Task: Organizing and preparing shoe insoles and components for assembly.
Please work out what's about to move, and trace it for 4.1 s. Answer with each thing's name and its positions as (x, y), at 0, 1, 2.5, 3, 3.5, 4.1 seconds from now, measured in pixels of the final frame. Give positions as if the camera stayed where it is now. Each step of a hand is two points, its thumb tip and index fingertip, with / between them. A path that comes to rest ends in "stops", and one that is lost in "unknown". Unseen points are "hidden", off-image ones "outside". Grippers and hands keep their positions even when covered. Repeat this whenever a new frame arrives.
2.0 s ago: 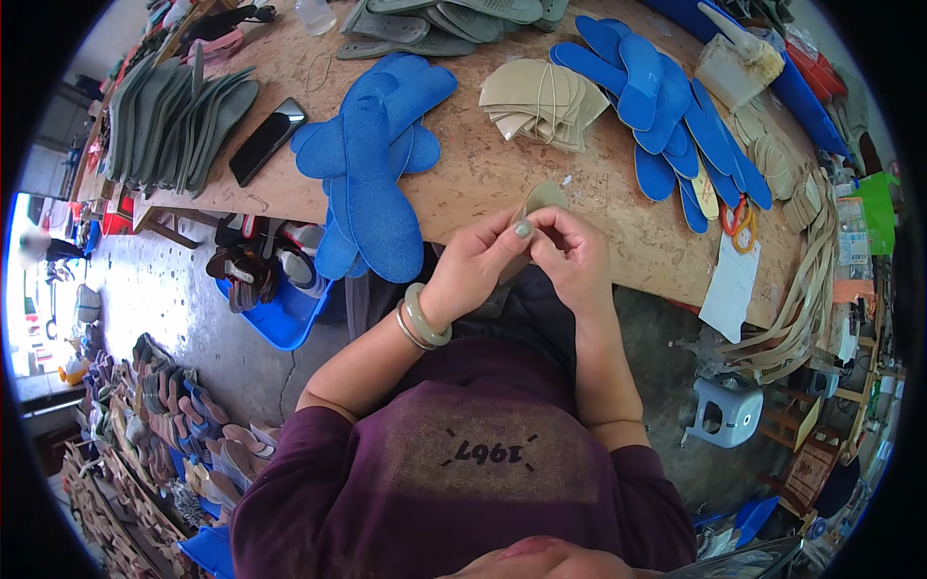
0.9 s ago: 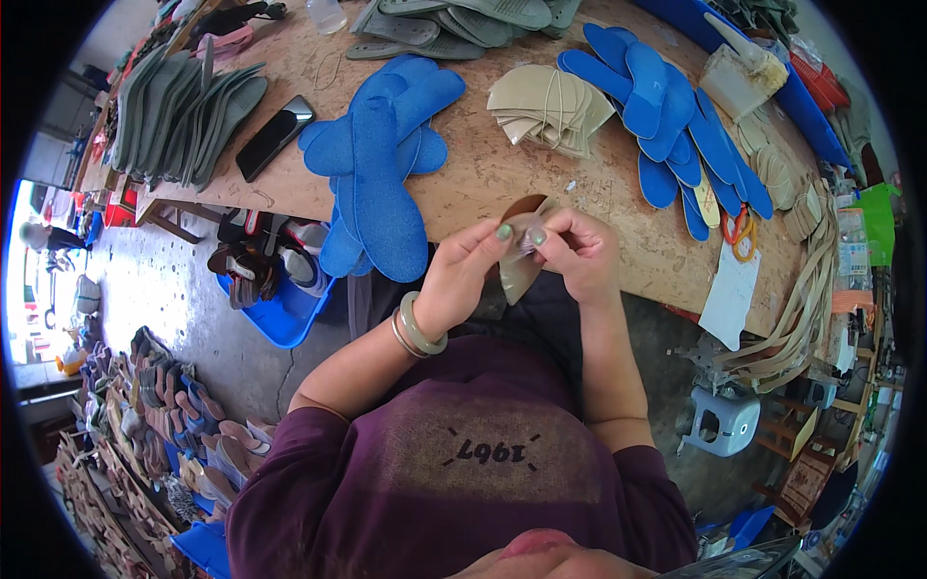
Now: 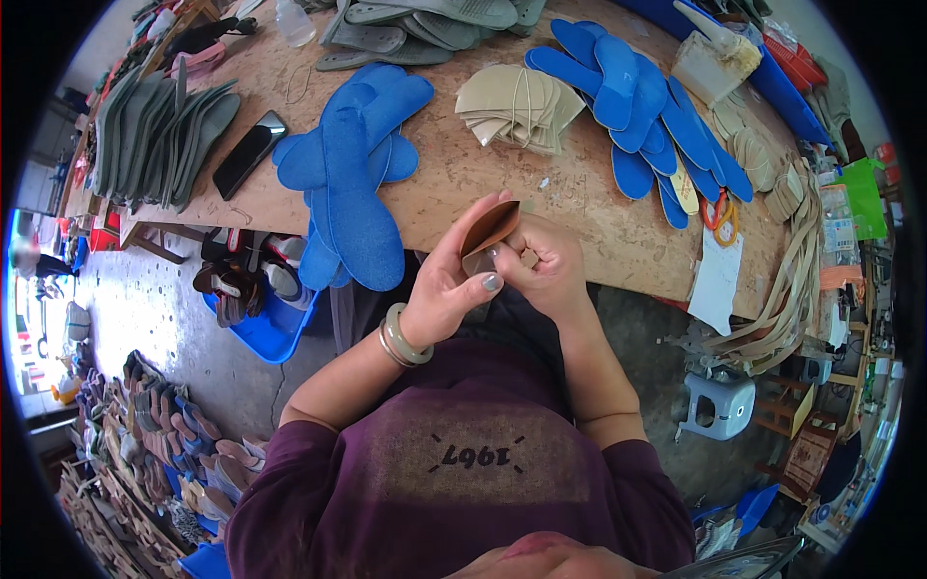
blue insole with printed yellow underside: (356, 197) (356, 197) (371, 115) (439, 209) (445, 257) (445, 259)
brown toe piece with beige backing: (492, 234) (425, 205) (268, 238) (362, 215) (381, 215) (379, 223)
clear plastic backing film: (487, 265) (614, 370) hidden hidden hidden hidden
left hand: (489, 258)/(494, 204) (367, 171)/(418, 159) (236, 250)/(259, 197) (311, 184)/(364, 150) (359, 190)/(418, 167) (357, 190)/(420, 170)
right hand: (493, 248)/(510, 258) (626, 363)/(631, 369) (441, 127)/(410, 111) (477, 261)/(474, 219) (475, 308)/(478, 268) (474, 308)/(477, 269)

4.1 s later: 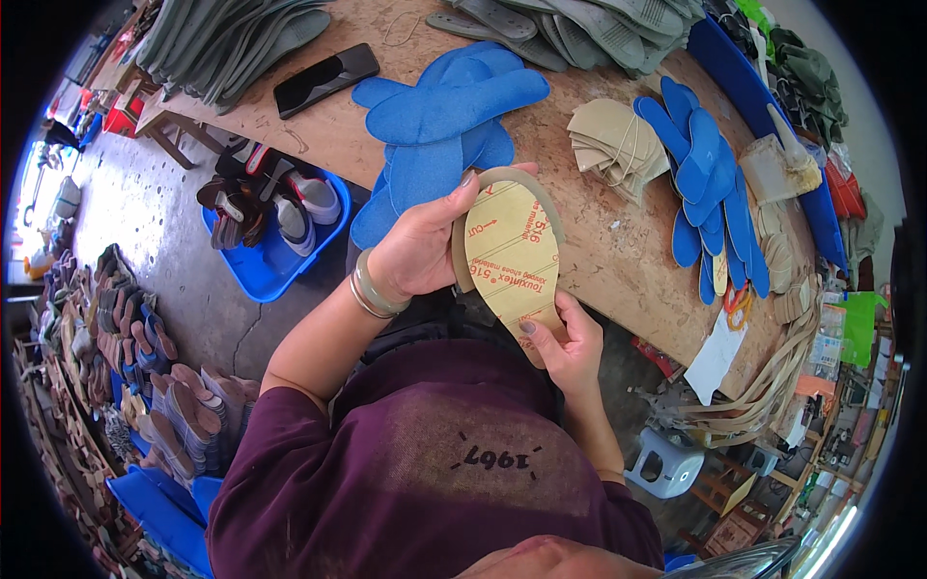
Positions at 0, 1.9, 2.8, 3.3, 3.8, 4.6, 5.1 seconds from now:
blue insole with printed yellow underside: (517, 266) (523, 267) (516, 276) (510, 285) (521, 303) (548, 271) (599, 294)
brown toe piece with beige backing: (475, 210) (485, 205) (473, 217) (468, 227) (492, 224) (524, 229) (641, 205)
left hand: (471, 170)/(531, 174) (482, 165)/(538, 172) (473, 171)/(529, 174) (462, 183)/(521, 173) (496, 253)/(522, 236) (501, 225)/(532, 208) (458, 191)/(486, 178)
right hand: (525, 321)/(536, 284) (527, 320)/(538, 285) (525, 329)/(537, 292) (518, 338)/(531, 301) (526, 344)/(544, 304) (527, 346)/(558, 275) (636, 312)/(578, 274)

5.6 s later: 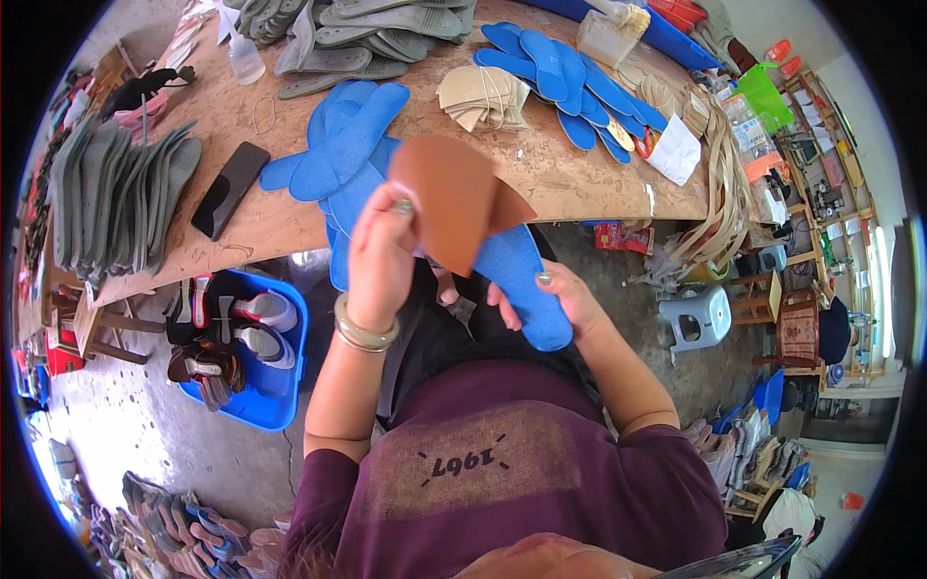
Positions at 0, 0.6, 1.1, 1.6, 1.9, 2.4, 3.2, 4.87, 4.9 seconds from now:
blue insole with printed yellow underside: (514, 268) (588, 181) stops
blue insole with printed yellow underside: (350, 142) (350, 142) (350, 142) (350, 142) (350, 142) (350, 142) (350, 142) (324, 63) (339, 38)
brown toe piece with beige backing: (507, 207) (565, 139) stops
brown toe piece with beige backing: (448, 198) (470, 279) (511, 269) (495, 267) (499, 269) (501, 266) (449, 280) (386, 236) (386, 234)
clear plastic backing film: hidden hidden hidden hidden hidden (502, 298) (620, 345) hidden hidden
left hand: (402, 206)/(416, 190) (443, 298)/(451, 270) (486, 292)/(495, 257) (497, 290)/(484, 243) (494, 294)/(489, 252) (499, 266)/(506, 238) (396, 270)/(419, 236) (333, 225)/(374, 199) (333, 223)/(377, 197)
right hand: (543, 276)/(497, 282) (586, 187)/(587, 164) (522, 306)/(521, 294) (497, 295)/(499, 280) (500, 277)/(504, 276) (501, 286)/(507, 280) (623, 301)/(632, 294) (383, 86)/(359, 69) (390, 66)/(372, 44)

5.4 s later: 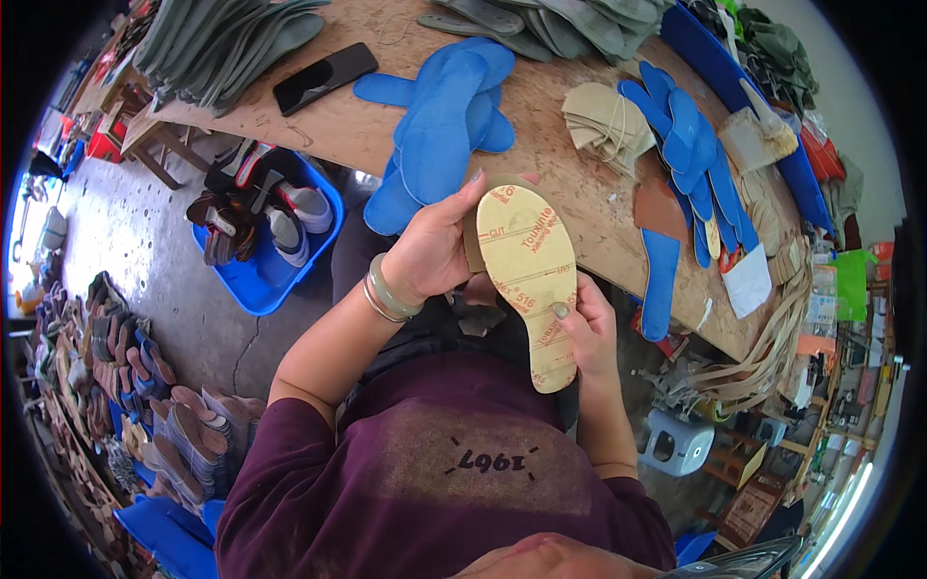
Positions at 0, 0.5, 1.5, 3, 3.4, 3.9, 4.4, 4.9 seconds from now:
blue insole with printed yellow underside: (535, 282) (534, 282) (531, 281) (541, 290) (583, 231) stops
brown toe piece with beige backing: (485, 217) (488, 218) (493, 211) (545, 214) (575, 187) (577, 178) stops
left hand: (478, 171)/(536, 183) (484, 169)/(542, 184) (483, 170)/(539, 182) (485, 192)/(527, 170) (557, 487)/(602, 488) (638, 529)/outside (635, 456)/(639, 548) (652, 435)/(636, 535)
right hand: (557, 309)/(552, 271) (555, 306)/(550, 271) (551, 305)/(546, 272) (600, 370)/(529, 311) (570, 295)/(606, 256) (550, 308)/(563, 292) (520, 304)/(525, 288) (522, 305)/(527, 289)

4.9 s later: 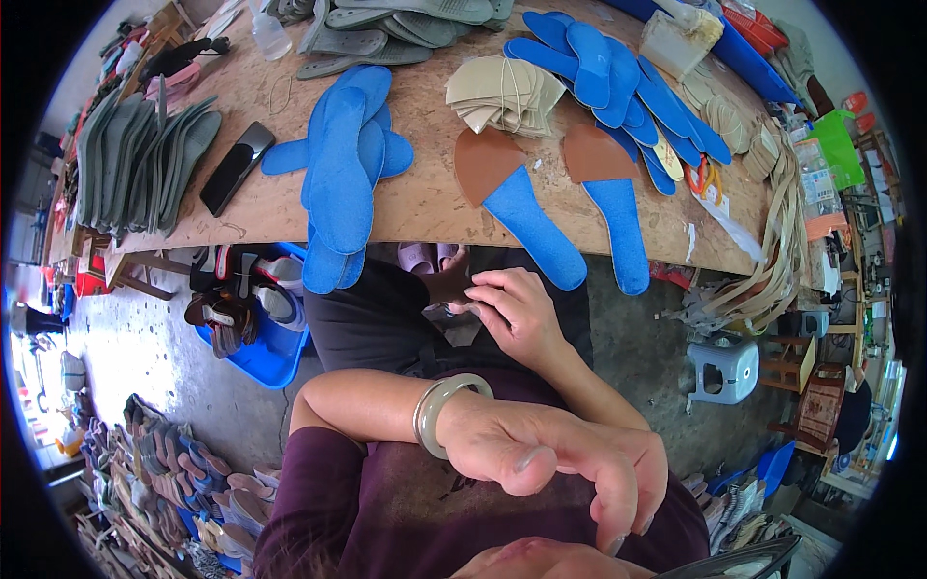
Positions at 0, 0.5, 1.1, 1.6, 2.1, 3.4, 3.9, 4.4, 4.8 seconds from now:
stack of beige toe pieces: (503, 96) (503, 96) (484, 94) (491, 88) (502, 75) (452, 150) (460, 141) (485, 73) (484, 91)
brown toe piece with beige backing: hidden hidden hidden hidden hidden hidden (487, 142) (545, 62) (536, 109)
left hand: (523, 467)/(594, 550) (494, 317)/(484, 317) (445, 280)/(471, 325) (469, 170)/(470, 152) (505, 79)/(492, 61) (384, 122)/(435, 90) (462, 139)/(465, 84) (477, 45)/(476, 36) (515, 140)/(521, 95)
right hand: (479, 309)/(475, 293) (579, 219)/(584, 208) (491, 105)/(495, 65) (484, 61)/(485, 52) (510, 68)/(509, 49) (488, 201)/(504, 136) (491, 146)/(509, 115) (573, 62)/(578, 59) (558, 104)/(560, 87)

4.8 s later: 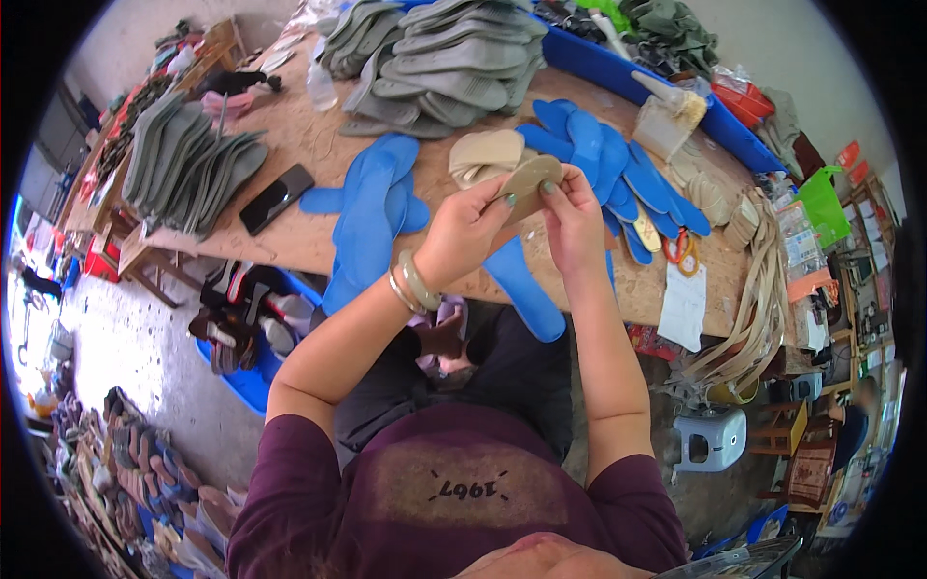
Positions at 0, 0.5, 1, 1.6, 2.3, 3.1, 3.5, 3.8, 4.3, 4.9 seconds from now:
brown toe piece with beige backing: (529, 187) (432, 300) (446, 307) (449, 301) (449, 321) (457, 325) (453, 326) (443, 338) (451, 338) (377, 312)
clear plastic backing film: hidden hidden hidden hidden hidden hidden (447, 344) (430, 333) (435, 362) (499, 394)
left hand: (510, 210)/(518, 175) (415, 332)/(422, 290) (432, 343)/(434, 296) (438, 338)/(443, 291) (428, 315)/(443, 307) (441, 353)/(448, 316) (439, 350)/(446, 309) (409, 319)/(436, 315) (423, 338)/(440, 329) (334, 288)/(349, 280)
right hand: (547, 183)/(550, 169) (435, 318)/(426, 312) (449, 323)/(446, 321) (456, 318)/(453, 317) (450, 325)/(446, 323) (445, 340)/(450, 341) (448, 344)/(460, 345) (437, 346)/(452, 349) (436, 360)/(439, 371) (522, 413)/(532, 419)

